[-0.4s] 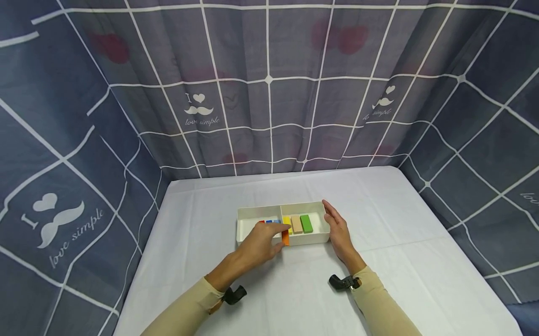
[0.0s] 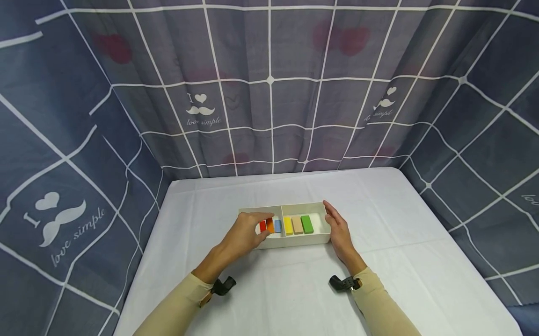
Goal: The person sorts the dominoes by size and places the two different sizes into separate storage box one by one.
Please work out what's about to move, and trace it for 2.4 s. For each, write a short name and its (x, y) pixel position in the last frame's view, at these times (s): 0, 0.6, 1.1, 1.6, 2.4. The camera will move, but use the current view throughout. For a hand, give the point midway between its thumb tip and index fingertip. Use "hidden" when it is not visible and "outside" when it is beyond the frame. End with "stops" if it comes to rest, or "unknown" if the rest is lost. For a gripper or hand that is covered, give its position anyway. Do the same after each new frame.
small orange domino: (270, 226) (258, 225) (256, 226) (257, 229) (257, 230)
left hand: (270, 227) (258, 225) (257, 225) stops

